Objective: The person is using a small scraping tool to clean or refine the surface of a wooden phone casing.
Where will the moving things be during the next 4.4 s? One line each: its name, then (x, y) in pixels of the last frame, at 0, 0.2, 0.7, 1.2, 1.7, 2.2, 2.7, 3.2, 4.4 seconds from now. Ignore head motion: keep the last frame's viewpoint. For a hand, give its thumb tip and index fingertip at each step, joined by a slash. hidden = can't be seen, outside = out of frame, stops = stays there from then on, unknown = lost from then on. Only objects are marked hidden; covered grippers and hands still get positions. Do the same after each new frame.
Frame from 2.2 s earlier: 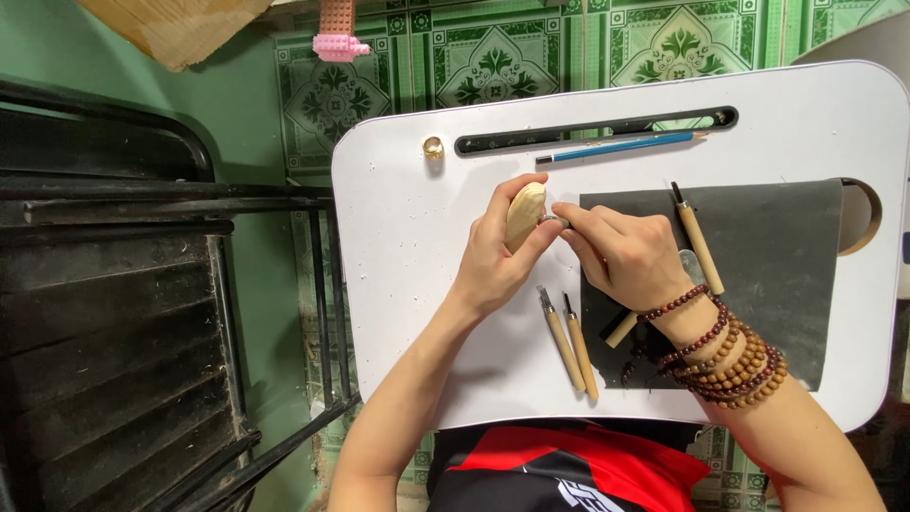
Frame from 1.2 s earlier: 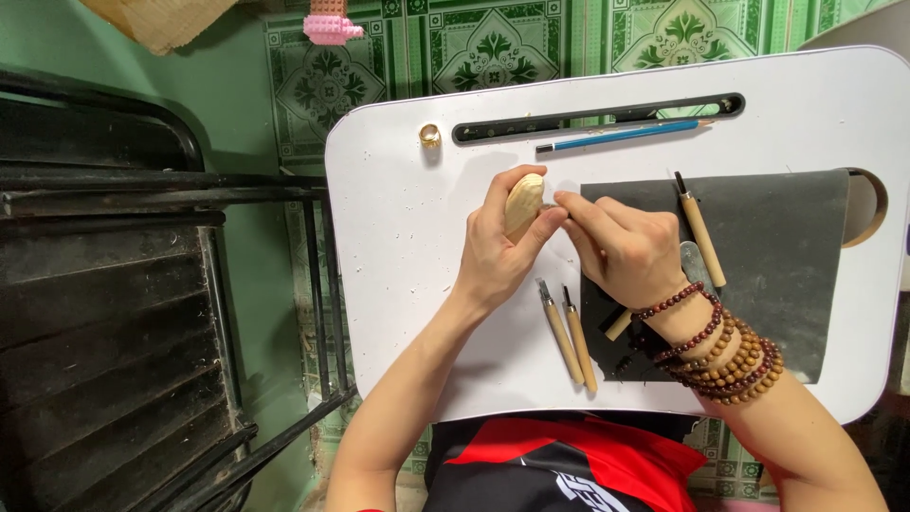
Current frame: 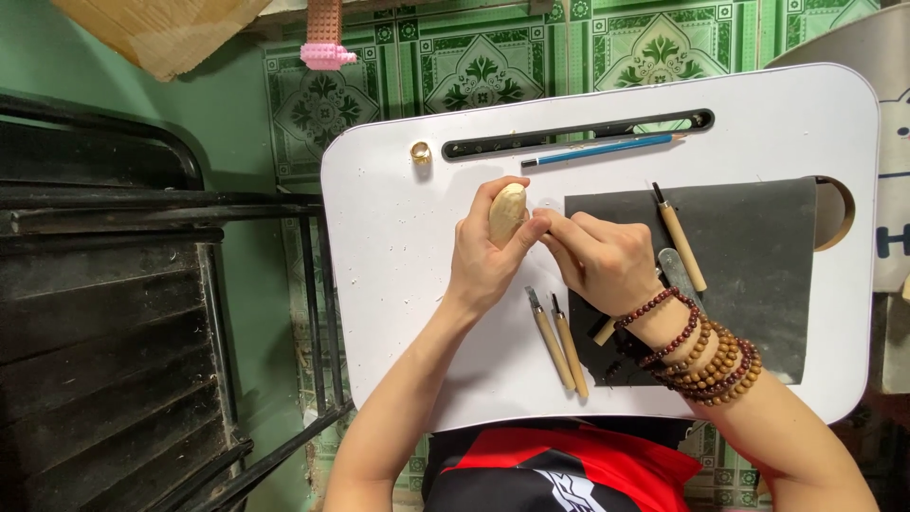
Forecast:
left hand: (547, 219)/(526, 184) (546, 224)/(525, 190) (556, 229)/(525, 189) (548, 218)/(522, 185) (550, 219)/(512, 181) stops
right hand: (547, 228)/(536, 219) (549, 229)/(538, 218) (548, 229)/(534, 219) (552, 221)/(541, 210) (550, 228)/(544, 220) (550, 223)/(543, 213) (551, 226)/(548, 223) (549, 226)/(551, 224) (548, 224)/(556, 234)

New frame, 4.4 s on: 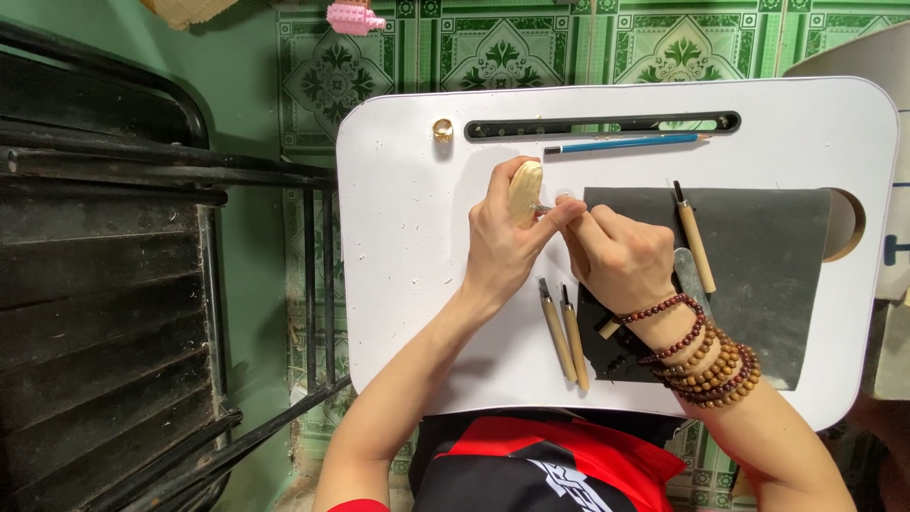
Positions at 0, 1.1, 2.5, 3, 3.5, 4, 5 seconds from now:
small metal-tipped scraping tool: (545, 209) (572, 207) (562, 205) (565, 201) (563, 208) (562, 209) (567, 198)
left hand: (579, 211)/(533, 173) (503, 179)/(520, 137) (505, 180)/(525, 138) (510, 182)/(530, 145) (503, 178)/(532, 147) (501, 176)/(538, 148) (510, 176)/(540, 148)
right hand: (572, 214)/(578, 225) (572, 212)/(572, 190) (578, 214)/(569, 191) (582, 210)/(571, 188) (576, 215)/(564, 196) (576, 215)/(565, 199) (578, 204)/(571, 186)

